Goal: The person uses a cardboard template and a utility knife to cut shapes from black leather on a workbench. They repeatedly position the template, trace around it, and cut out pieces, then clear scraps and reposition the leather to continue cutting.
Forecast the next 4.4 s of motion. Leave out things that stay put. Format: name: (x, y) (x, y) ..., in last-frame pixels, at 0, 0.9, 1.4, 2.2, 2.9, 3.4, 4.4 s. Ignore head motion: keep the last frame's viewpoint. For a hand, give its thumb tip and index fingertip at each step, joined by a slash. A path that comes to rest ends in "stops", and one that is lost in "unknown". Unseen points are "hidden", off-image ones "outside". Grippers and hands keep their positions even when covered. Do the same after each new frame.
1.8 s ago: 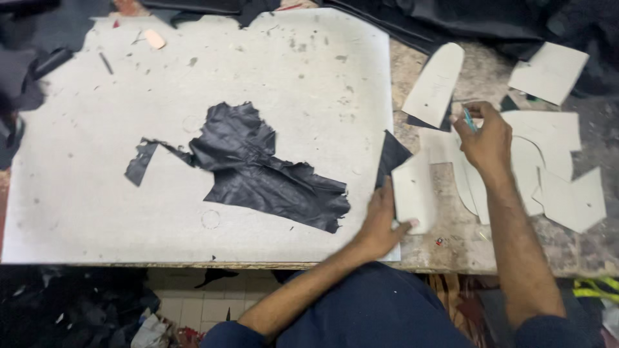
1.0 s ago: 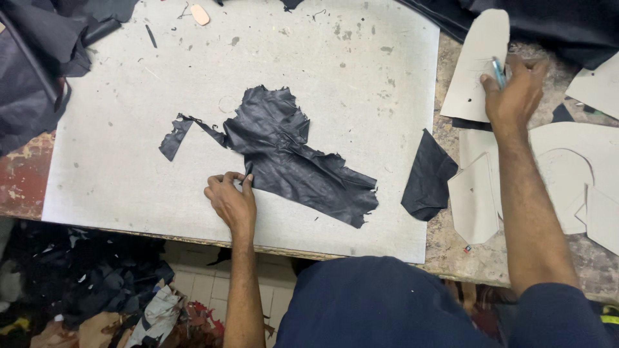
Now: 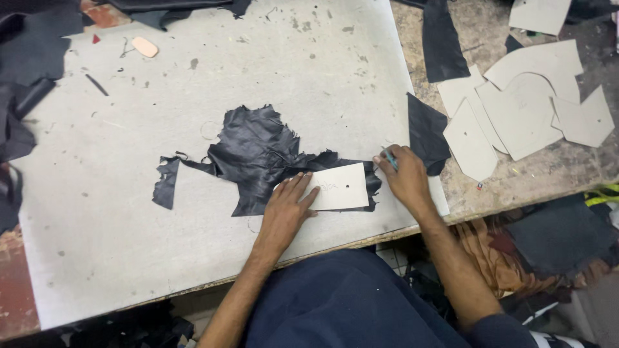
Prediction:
teal utility knife: (391, 159) (382, 165) (364, 154) (380, 164) (384, 213) (386, 215) (382, 204)
left hand: (316, 215)/(316, 186) (335, 216)/(356, 191) (338, 212)/(360, 191) (343, 212)/(363, 193) (295, 210)/(296, 195) (313, 213)/(306, 194) (320, 197)/(343, 171)
right hand: (377, 159)/(385, 156) (366, 167)/(372, 155) (363, 159)/(367, 153) (366, 163)/(368, 155) (370, 210)/(376, 194) (368, 212)/(375, 198) (369, 204)/(375, 192)

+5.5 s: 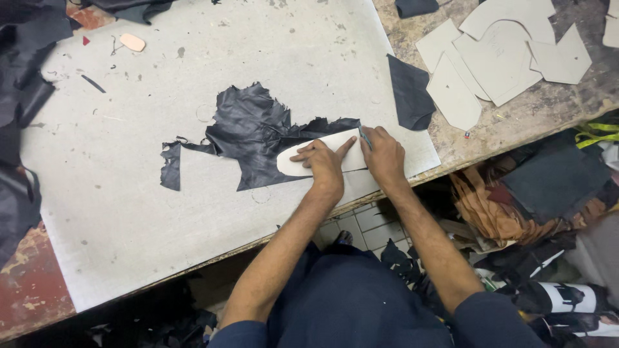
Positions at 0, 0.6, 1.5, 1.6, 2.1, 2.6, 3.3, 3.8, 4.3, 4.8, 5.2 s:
teal utility knife: (367, 139) (392, 204) (303, 189) (303, 187) (377, 170) (457, 152) (316, 105) (349, 109) (373, 130) (413, 125) (347, 116)
rounded cardboard template with printed back: (324, 155) (338, 162) (353, 165) (353, 165) (347, 161) (335, 154) (354, 156) (349, 157) (340, 162) (345, 155) (344, 153)
left hand: (316, 163)/(351, 133) (333, 167)/(367, 141) (328, 163)/(364, 157) (327, 162)/(365, 157) (321, 156)/(358, 158) (315, 166)/(350, 141) (348, 168)/(343, 150) (344, 173)/(333, 155) (330, 181)/(330, 161) (338, 184)/(357, 142) (333, 171)/(349, 140)
right hand: (361, 140)/(365, 128) (389, 207)/(391, 192) (301, 187)/(303, 180) (302, 189)/(303, 183) (327, 187)/(314, 181) (412, 158)/(396, 156) (314, 152)/(311, 151) (324, 148)/(319, 141) (337, 150)/(329, 143) (427, 126)/(414, 123) (339, 117)/(341, 104)

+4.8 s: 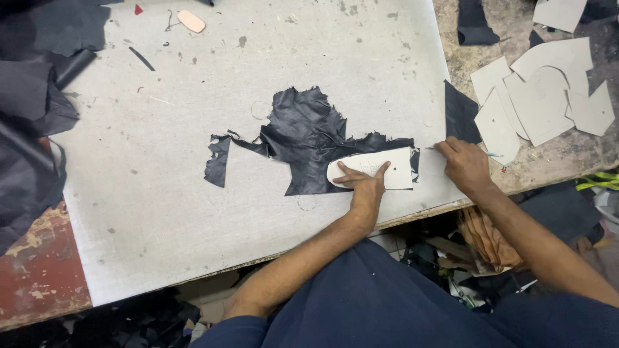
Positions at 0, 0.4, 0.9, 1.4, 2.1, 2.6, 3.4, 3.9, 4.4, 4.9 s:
teal utility knife: (437, 149) (378, 130) (386, 165) (483, 110) (363, 146) (348, 171) (343, 162) (336, 165) (357, 182) (362, 142)
rounded cardboard template with printed back: (370, 169) (367, 166) (371, 165) (456, 99) (334, 161) (317, 146) (320, 141) (317, 143) (312, 137) (309, 131)
ragged black leather remnant: (305, 138) (304, 139) (313, 128) (315, 136) (328, 134) stops
rounded black leather cutout: hidden hidden (365, 148) (484, 68) (483, 64) stops
left hand: (358, 196)/(385, 158) (354, 182)/(374, 154) (318, 149)/(316, 138) (333, 186)/(323, 145) (295, 155)/(318, 152) (307, 121)/(284, 93) (295, 132)/(300, 112) (292, 129)/(297, 117) (329, 167)/(318, 109) (328, 162)/(315, 103)
right hand: (450, 152)/(439, 147) (370, 130)/(374, 117) (379, 179)/(384, 144) (475, 112)/(480, 109) (359, 143)/(351, 145) (333, 171)/(333, 150) (337, 166)/(335, 145) (331, 170)/(330, 148) (349, 183)/(355, 165) (358, 145)/(359, 130)

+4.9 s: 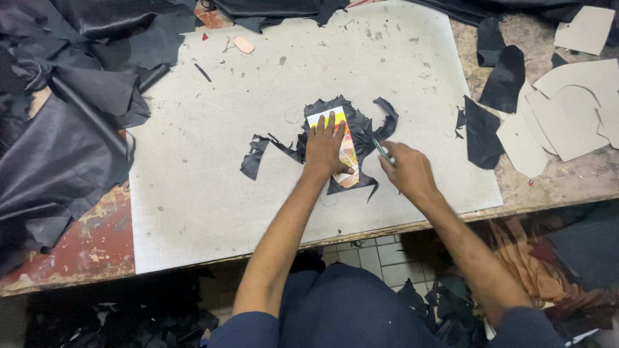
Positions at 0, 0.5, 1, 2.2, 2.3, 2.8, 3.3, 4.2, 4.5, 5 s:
teal utility knife: (385, 155) (359, 120) (370, 167) (391, 156) (406, 116) hidden hidden (336, 142) (332, 133) (340, 157)
rounded cardboard template with printed back: (336, 146) (345, 150) (348, 161) (350, 154) (348, 151) (345, 153) (344, 153) (349, 137) (355, 138) (351, 142)
ragged black leather remnant: (358, 133) (358, 133) (358, 133) (353, 128) (308, 144) (301, 151) stops
long black leather offcut strip: hidden hidden hidden hidden (377, 112) (368, 63) stops
left hand: (352, 176)/(342, 120) (357, 182)/(348, 120) (358, 193)/(350, 129) (363, 187)/(351, 127) (363, 184)/(349, 126) (360, 180)/(346, 127) (361, 183)/(345, 127) (354, 144)/(364, 106) (359, 135)/(368, 105) (332, 147)/(366, 110)
right hand: (381, 158)/(382, 144) (355, 120)/(355, 109) (366, 167)/(366, 153) (394, 160)/(392, 145) (403, 124)/(397, 111) (327, 114)/(319, 111) (364, 109)/(348, 106) (329, 146)/(329, 131) (332, 135)/(328, 125) (338, 165)/(336, 147)

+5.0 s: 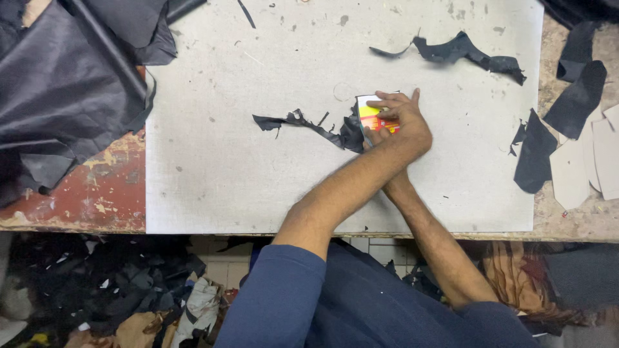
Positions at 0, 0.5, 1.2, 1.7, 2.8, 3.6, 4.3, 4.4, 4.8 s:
teal utility knife: (368, 141) (395, 194) (404, 194) (399, 190) (406, 233) (540, 226) (595, 207) stops
rounded cardboard template with printed back: (379, 124) (378, 129) (370, 129) (383, 136) (363, 145) (585, 84) stops
ragged black leather remnant: (341, 135) (341, 135) (341, 135) (341, 135) (341, 135) (341, 135) (330, 215) (328, 256) (298, 294)
rounded black leather cutout: hidden hidden hidden hidden (364, 184) (582, 75) stops
long black leather offcut strip: (453, 50) (453, 50) (453, 50) (453, 50) (453, 50) (381, 57) (355, 200) (350, 237) hidden
small black leather trimming: (519, 136) (519, 136) (519, 136) (519, 136) (519, 136) (519, 136) (500, 139) (501, 140) (494, 136)
left hand: (362, 128)/(407, 94) (379, 121)/(402, 84) (373, 155)/(378, 94) (385, 176)/(393, 109) (369, 117)/(373, 99) (342, 69)/(339, 58) (323, 250)/(325, 238) (321, 277)/(319, 265) (265, 282)/(254, 279)
right hand: (363, 148)/(367, 130) (388, 194)/(381, 176) (406, 192)/(391, 181) (403, 187)/(392, 179) (389, 230)/(395, 220) (513, 234)/(515, 215) (467, 123)/(466, 121) (469, 128)/(468, 124) (482, 130)/(475, 125)

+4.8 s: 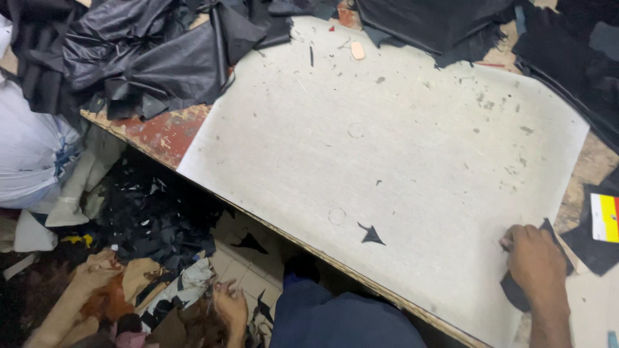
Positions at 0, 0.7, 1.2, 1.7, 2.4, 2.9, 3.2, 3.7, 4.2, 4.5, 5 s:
large glossy black leather sheet: (184, 68) (207, 70) (197, 84) (219, 42) hidden hidden hidden hidden hidden (166, 67) (166, 67)
folded black leather piece: (585, 63) (585, 63) (585, 63) (585, 63) (585, 63) (585, 63) (585, 63) outside (599, 104) (343, 157) (328, 160)
left hand: (241, 283)/(234, 274) (260, 88)/(241, 73) (233, 76)/(226, 72) (199, 54)/(198, 52) (304, 133)/(296, 97) (356, 331)/(374, 330) (485, 306)/(497, 306) (593, 154)/(618, 135) (596, 29)/outside (303, 110)/(321, 102) (250, 187)/(215, 184)
right hand: (516, 244)/(511, 236) (357, 225)/(360, 221) (351, 242)/(354, 239) (326, 240)/(329, 240) (314, 224)/(320, 220) (415, 290)/(419, 286) outside/(502, 347) (424, 311)/(422, 305) (420, 308)/(418, 302) (448, 315)/(446, 307) (411, 236)/(428, 210)

